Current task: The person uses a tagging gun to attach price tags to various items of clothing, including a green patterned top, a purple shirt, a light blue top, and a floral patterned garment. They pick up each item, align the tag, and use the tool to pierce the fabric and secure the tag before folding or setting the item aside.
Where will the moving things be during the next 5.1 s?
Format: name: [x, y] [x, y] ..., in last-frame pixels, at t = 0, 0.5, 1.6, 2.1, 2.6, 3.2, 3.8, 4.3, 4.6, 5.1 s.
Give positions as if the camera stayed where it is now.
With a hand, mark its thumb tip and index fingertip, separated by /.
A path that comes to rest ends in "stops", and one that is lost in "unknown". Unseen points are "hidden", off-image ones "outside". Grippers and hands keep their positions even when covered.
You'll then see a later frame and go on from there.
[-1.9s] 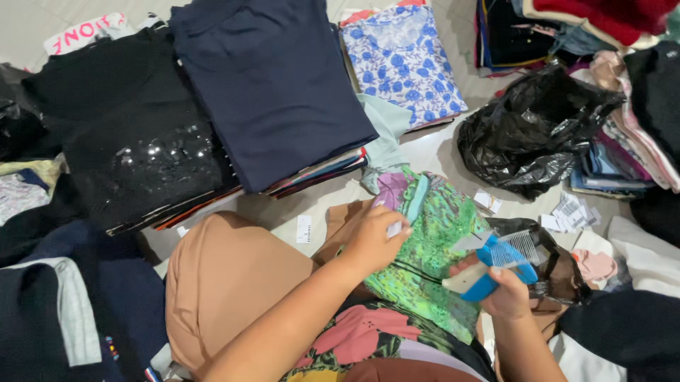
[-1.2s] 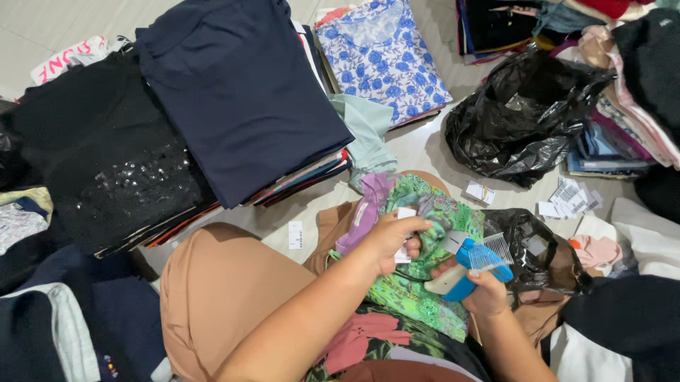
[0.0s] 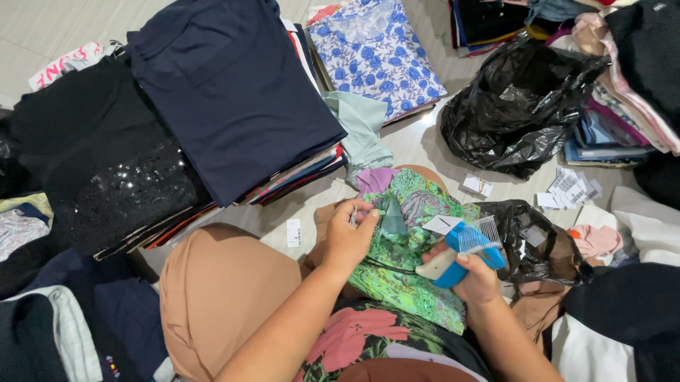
blue tagging gun: [465, 253] [456, 254] [456, 257] [454, 261] [451, 258] [434, 255] [513, 302] [524, 289] [504, 242] [448, 118]
green patterned top: [409, 248] [414, 250] [415, 250] [413, 248] [415, 248] [422, 244] [439, 244] [431, 243] [424, 233] [363, 199]
bunch of white price tags: [354, 216] [379, 210] [386, 223] [387, 226] [386, 228] [375, 198] [393, 224] [440, 295] [425, 293] [284, 192]
white price tag: [441, 224] [428, 223] hidden hidden hidden [414, 193] [395, 166] [395, 166] [388, 161] [313, 49]
left hand: [378, 220]/[372, 216] [401, 213]/[400, 219] [421, 236]/[413, 229] [420, 240]/[413, 236] [418, 240]/[410, 240] [399, 202]/[396, 203] [424, 230]/[420, 227] [434, 309]/[451, 288] [416, 301]/[443, 287] [289, 207]/[304, 174]
right hand: [464, 260]/[441, 251] [434, 269]/[426, 259] [432, 267]/[427, 261] [443, 269]/[431, 265] [436, 265]/[431, 283] [419, 256]/[426, 247] [478, 310]/[481, 308] [487, 287]/[491, 280] [481, 257]/[487, 217] [439, 147]/[432, 104]

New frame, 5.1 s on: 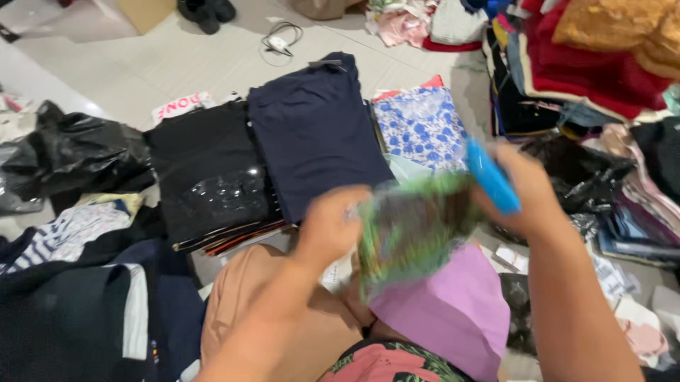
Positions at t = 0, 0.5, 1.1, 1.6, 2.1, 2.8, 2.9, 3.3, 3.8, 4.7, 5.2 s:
blue tagging gun: [491, 177] [367, 96] [386, 194] [383, 280] [383, 257] [383, 257] [382, 258] [386, 258] [374, 277] [459, 293] [439, 282]
green patterned top: [414, 228] [296, 65] [320, 153] stops
purple shirt: [452, 302] [452, 302] [452, 302] [452, 302] [452, 302] [452, 302] [452, 302] [452, 302] [452, 302] [424, 270] [431, 268]
bunch of white price tags: [352, 212] [251, 129] [284, 220] [344, 280] [351, 276] [349, 271] [348, 271] [344, 267] [331, 262] [393, 253] [387, 256]
white price tag: [389, 114] outside [351, 86] stops
white price tag: hidden hidden hidden hidden hidden hidden hidden hidden [346, 265] [429, 279] [405, 267]
left hand: [353, 225]/[370, 201] [255, 130]/[269, 111] [292, 221]/[294, 203] [319, 250]/[359, 265] [361, 273]/[360, 260] [362, 258]/[356, 254] [363, 258]/[354, 254] [360, 256]/[349, 250] [346, 254]/[338, 251] [411, 260]/[404, 254] [397, 256]/[398, 253]
right hand: [481, 198]/[478, 165] [371, 92]/[374, 88] [380, 201]/[380, 179] [362, 285]/[371, 272] [356, 272]/[370, 258] [359, 268]/[371, 256] [358, 269]/[368, 254] [360, 269]/[365, 263] [358, 286]/[365, 282] [455, 302]/[444, 293] [417, 284]/[417, 286]

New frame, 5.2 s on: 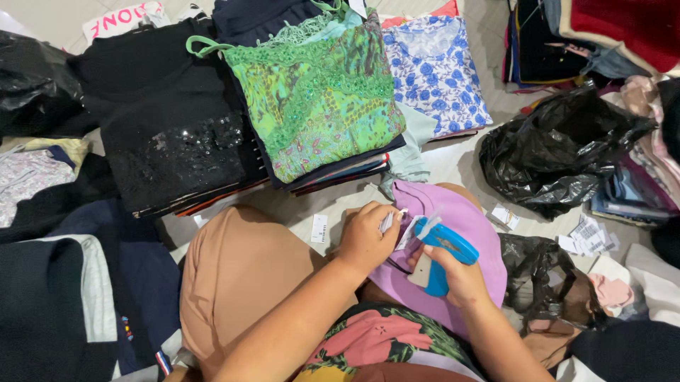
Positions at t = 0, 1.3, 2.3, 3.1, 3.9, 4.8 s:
blue tagging gun: [442, 251] [441, 251] [527, 312] [542, 250] [311, 30] [236, 172]
purple shirt: [444, 246] [441, 245] [461, 255] [452, 245] [189, 184] [150, 115]
bunch of white price tags: [387, 223] [385, 227] [424, 248] [451, 300] outside [105, 216]
white price tag: [407, 236] [407, 240] [410, 215] [398, 218] hidden hidden
left hand: [398, 222]/[399, 220] [407, 230]/[410, 226] [449, 260]/[438, 253] [471, 315]/[473, 289] [33, 156]/[23, 132] [122, 211]/[124, 195]
right hand: [419, 253]/[417, 255] [423, 257]/[420, 269] [494, 314]/[502, 312] [504, 258]/[503, 228] [260, 101]/[274, 72] [254, 160]/[247, 158]

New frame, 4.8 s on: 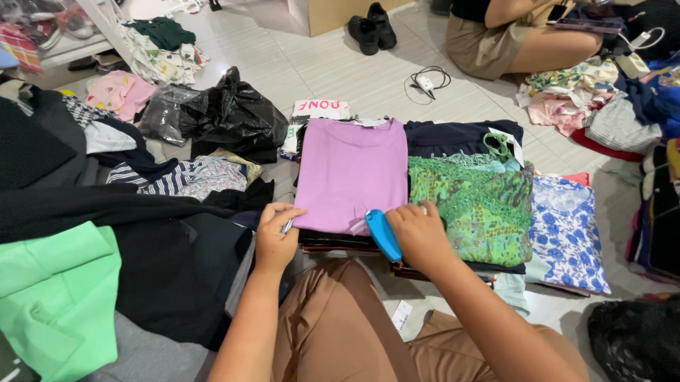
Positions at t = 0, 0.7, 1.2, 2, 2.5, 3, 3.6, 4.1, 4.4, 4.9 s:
blue tagging gun: [384, 235] [527, 328] [442, 340] [440, 329] [436, 322] [451, 343] [581, 309] [538, 306] [566, 361] outside
light blue top: [515, 289] [515, 289] [515, 289] [553, 306] outside outside outside outside outside outside
bunch of white price tags: [287, 226] [426, 346] hidden hidden hidden hidden [434, 334] [443, 346] [441, 342] [458, 348]
left hand: [296, 227]/[306, 218] [446, 370]/[443, 348] [439, 353]/[429, 370] [437, 342]/[427, 353] [436, 338]/[432, 359] [446, 355]/[435, 371] [465, 349]/[447, 342] [457, 361]/[460, 358] [458, 357]/[454, 348] [475, 348]/[479, 336]
right hand: [401, 231]/[396, 228] [505, 333]/[525, 326] [525, 335]/[509, 330] [589, 312]/[577, 302] outside outside [583, 314]/[580, 317] [532, 345]/[537, 320] outside/[573, 356] outside/[578, 376]

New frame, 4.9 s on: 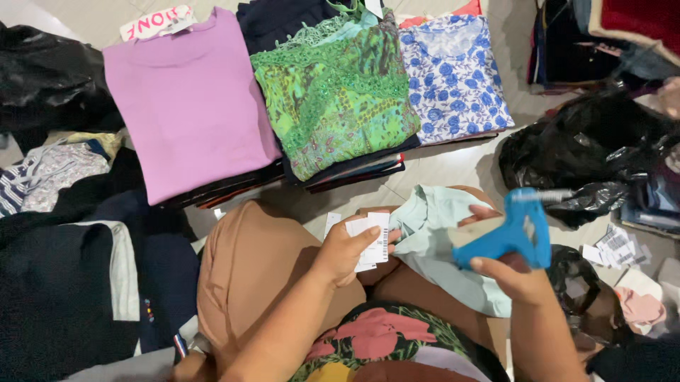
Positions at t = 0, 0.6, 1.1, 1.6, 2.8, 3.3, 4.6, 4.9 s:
blue tagging gun: [510, 233] [416, 256] [413, 259] [414, 260] [484, 270] [480, 271] [466, 265] [467, 267]
light blue top: [448, 246] [463, 250] [463, 250] [463, 250] [463, 250] [462, 251] [481, 252] [483, 254]
bunch of white price tags: [370, 240] [357, 235] [357, 236] [357, 242] [368, 246] [405, 210] [399, 228] [399, 229]
white price tag: hidden hidden [374, 244] [378, 248] hidden hidden [430, 244] [435, 250]
left hand: [382, 234]/[388, 220] [377, 236]/[362, 225] [377, 237]/[361, 229] [383, 244]/[375, 239] [382, 236]/[372, 232] [431, 214]/[420, 224] [427, 229]/[421, 229] [432, 237]/[425, 235]
right hand: [476, 265]/[478, 219] [392, 274]/[391, 272] [390, 272]/[396, 272] [395, 270]/[397, 266] [482, 281]/[462, 265] [480, 282]/[460, 268] [437, 278]/[433, 273] [438, 281]/[432, 275]

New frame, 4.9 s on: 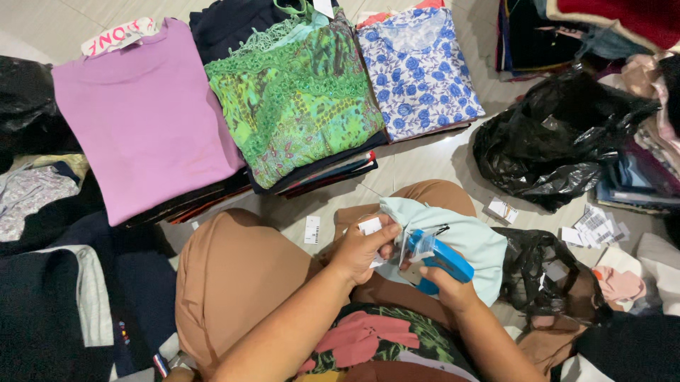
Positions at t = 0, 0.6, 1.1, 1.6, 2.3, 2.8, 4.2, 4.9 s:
blue tagging gun: [436, 259] [436, 267] [436, 265] [475, 271] [507, 232] [516, 192] [519, 297] [511, 314]
light blue top: [448, 244] [442, 243] [443, 243] [428, 240] [429, 246] [318, 275] [339, 291] [346, 309]
bunch of white price tags: [370, 226] [375, 233] [373, 238] [332, 216] [329, 193] [1, 317] outside [238, 343]
white price tag: [404, 244] [406, 257] [387, 239] [370, 224] [359, 210] [166, 255] outside hidden
left hand: [402, 232]/[395, 230] [410, 243]/[396, 245] [402, 238]/[398, 244] [351, 215]/[355, 217] [360, 195]/[357, 188] [115, 255]/[66, 278] [279, 380]/[251, 381] [254, 338]/[253, 331]
right hand: [409, 275]/[403, 269] [426, 283]/[412, 277] [424, 279]/[416, 279] [454, 284]/[445, 278] [484, 248]/[491, 234] [511, 166]/[519, 160] [491, 293]/[500, 284] [490, 301]/[496, 292]

